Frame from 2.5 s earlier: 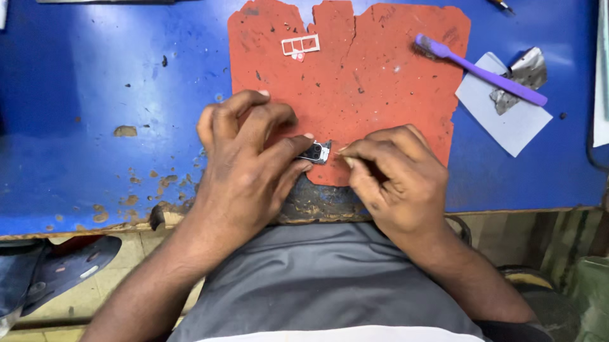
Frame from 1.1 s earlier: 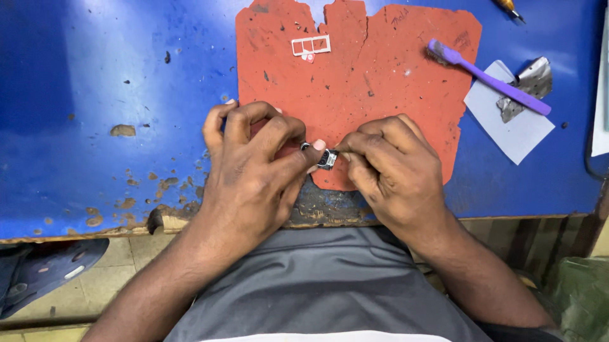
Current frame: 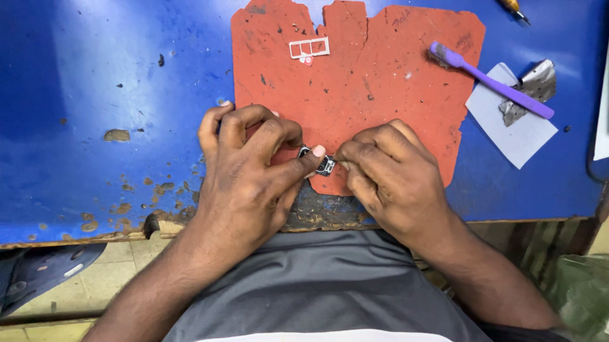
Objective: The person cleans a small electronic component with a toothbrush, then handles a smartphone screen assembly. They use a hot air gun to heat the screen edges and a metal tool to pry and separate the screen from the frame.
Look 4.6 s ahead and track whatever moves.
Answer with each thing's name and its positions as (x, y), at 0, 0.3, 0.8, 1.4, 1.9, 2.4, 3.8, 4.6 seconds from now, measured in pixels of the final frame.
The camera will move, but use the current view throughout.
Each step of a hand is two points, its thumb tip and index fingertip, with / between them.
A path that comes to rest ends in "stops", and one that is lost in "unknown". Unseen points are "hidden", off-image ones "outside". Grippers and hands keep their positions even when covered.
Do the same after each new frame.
small black and silver camera lens cover: (322, 163) (322, 163) (322, 158) (322, 157) (319, 153) (317, 153) (310, 149) (311, 149)
small silver cutter blade: (337, 159) (337, 160) (337, 164) (337, 168) (326, 168) (337, 159) (317, 130) (319, 134)
left hand: (305, 176)/(322, 157) (305, 174)/(319, 154) (312, 173)/(307, 152) (313, 172)/(301, 155) (315, 167)/(293, 162) (317, 169)/(291, 162) (305, 175)/(302, 145) (299, 175)/(303, 145)
right hand: (347, 166)/(342, 153) (348, 168)/(345, 154) (345, 168)/(348, 160) (348, 174)/(348, 167) (338, 176)/(340, 168) (352, 167)/(351, 159) (337, 139)/(330, 125) (338, 143)/(332, 130)

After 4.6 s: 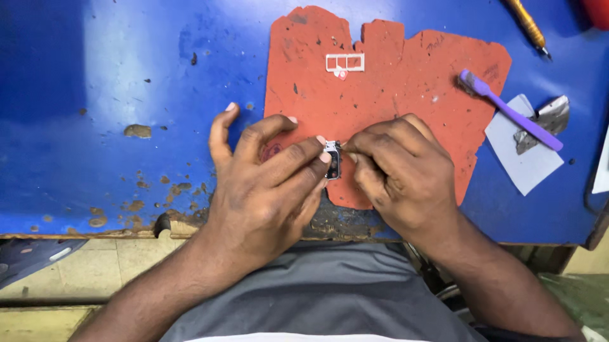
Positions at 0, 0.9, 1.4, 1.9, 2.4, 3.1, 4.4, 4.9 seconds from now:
small black and silver camera lens cover: (332, 161) (337, 155) (332, 143) (332, 143) (332, 149) (334, 152) stops
small silver cutter blade: (343, 147) hidden hidden (416, 164) (388, 156) (350, 145) hidden (377, 135)
left hand: (319, 185)/(328, 157) (335, 174)/(343, 129) (120, 189)/(123, 177) (236, 277)/(241, 254) (325, 167)/(331, 141) (323, 170)/(327, 142) (331, 171)/(335, 135) (333, 180)/(343, 137)
right hand: (360, 157)/(356, 145) (433, 164)/(440, 157) (421, 172)/(430, 167) (423, 169)/(430, 160) (430, 163)/(436, 157) (363, 153)/(366, 140) (409, 150)/(409, 145) (393, 144)/(391, 134)

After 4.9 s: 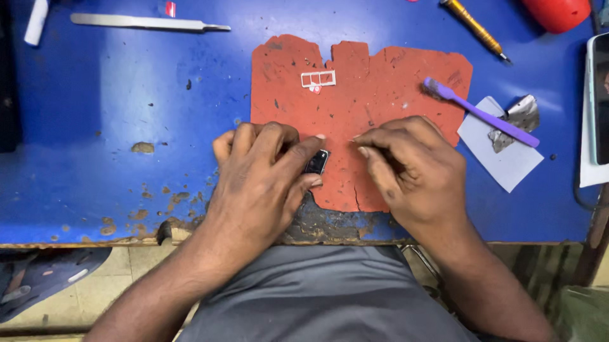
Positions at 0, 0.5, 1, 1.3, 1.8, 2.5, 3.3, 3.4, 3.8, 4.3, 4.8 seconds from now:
small silver cutter blade: (354, 141) (331, 153) (332, 163) (332, 164) (333, 157) (330, 164) (326, 178) (329, 173) (360, 167) (351, 168) (341, 163)
left hand: (316, 183)/(321, 143) (310, 185)/(319, 146) (311, 184)/(320, 147) (312, 185)/(319, 146) (312, 186)/(319, 147) (313, 184)/(318, 147) (311, 185)/(318, 149) (313, 186)/(318, 149) (313, 184)/(303, 151) (314, 177)/(321, 156) (317, 176)/(323, 154)
right hand: (369, 148)/(365, 139) (341, 163)/(342, 149) (339, 168)/(342, 159) (341, 168)/(343, 159) (343, 164)/(344, 156) (339, 167)/(340, 160) (332, 182)/(334, 177) (337, 176)/(339, 170) (372, 169)/(372, 164) (365, 174)/(363, 167) (351, 166)/(353, 161)

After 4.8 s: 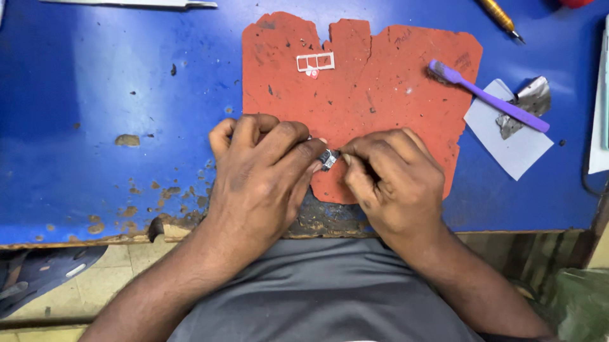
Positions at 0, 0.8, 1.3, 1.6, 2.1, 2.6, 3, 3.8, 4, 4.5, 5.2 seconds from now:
small black and silver camera lens cover: (326, 159) (327, 158) (327, 159) (325, 158) (326, 157) (329, 171) (321, 151) (300, 100) (315, 101) (320, 96) (336, 121)
small silver cutter blade: (341, 153) (341, 152) (342, 149) (339, 155) (335, 166) (361, 179) stops
purple toothbrush: (489, 98) (489, 98) (489, 98) (489, 98) (489, 98) (489, 98) (480, 98) (413, 129) (431, 141) (393, 147) (413, 122)
left hand: (315, 168)/(321, 144) (316, 168)/(323, 144) (316, 168)/(322, 145) (309, 166)/(319, 142) (312, 166)/(320, 141) (307, 177)/(322, 158) (316, 185)/(336, 164) (287, 106)/(299, 77) (292, 105)/(304, 76) (290, 96)/(311, 64) (313, 123)/(334, 93)
right hand: (351, 156)/(353, 151) (353, 159)/(357, 154) (354, 156)/(357, 152) (348, 164)/(353, 159) (341, 172)/(344, 166) (448, 151)/(436, 139) (478, 109)/(483, 88) (413, 139)/(416, 127) (427, 144)/(434, 133) (403, 153)/(407, 135) (414, 126)/(414, 104)

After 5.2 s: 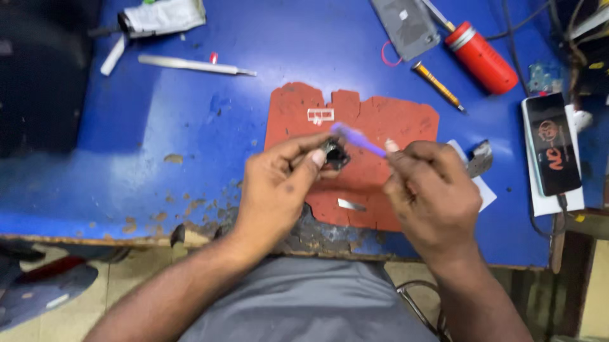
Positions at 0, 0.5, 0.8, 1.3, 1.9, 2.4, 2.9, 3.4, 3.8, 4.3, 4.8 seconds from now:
small black and silver camera lens cover: (334, 154) (323, 145) (326, 149) (336, 156) (302, 132) (317, 148) (337, 161) (365, 216) (382, 272) (321, 196) (357, 172)
purple toothbrush: (388, 156) (389, 163) (368, 165) (371, 166) (428, 170) (442, 163) stops
left hand: (318, 153)/(334, 135) (305, 141)/(319, 125) (313, 146)/(321, 137) (321, 148)/(328, 140) (281, 129)/(287, 121) (300, 146)/(306, 141) (320, 161)/(322, 146) (304, 181)/(319, 172) (272, 191)/(271, 161) (348, 205)/(327, 171) (303, 165)/(313, 138)
right hand: (390, 160)/(389, 143) (391, 169)/(389, 157) (375, 174)/(375, 161) (377, 176)/(378, 159) (432, 176)/(439, 165) (456, 161)/(462, 153) (392, 182)/(397, 163) (383, 223)/(405, 191) (406, 228)/(434, 206) (344, 212)/(352, 190) (370, 188)/(381, 161)

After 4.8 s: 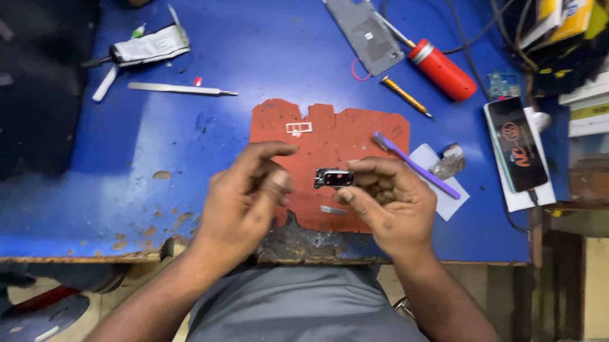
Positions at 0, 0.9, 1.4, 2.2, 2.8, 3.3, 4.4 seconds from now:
small black and silver camera lens cover: (334, 178) (321, 180) (324, 185) (318, 176) (326, 184) (321, 189) (376, 105)
left hand: (282, 172)/(289, 146) (302, 193)/(304, 169) (308, 195)/(306, 185) (304, 189)/(300, 181) (304, 202)/(300, 192) (299, 200)/(298, 190) (276, 99)/(276, 87)
right hand: (348, 192)/(355, 165) (340, 190)/(339, 163) (327, 195)/(333, 167) (400, 165)/(387, 184) (348, 192)/(348, 165) (344, 209)/(348, 176) (376, 123)/(393, 87)

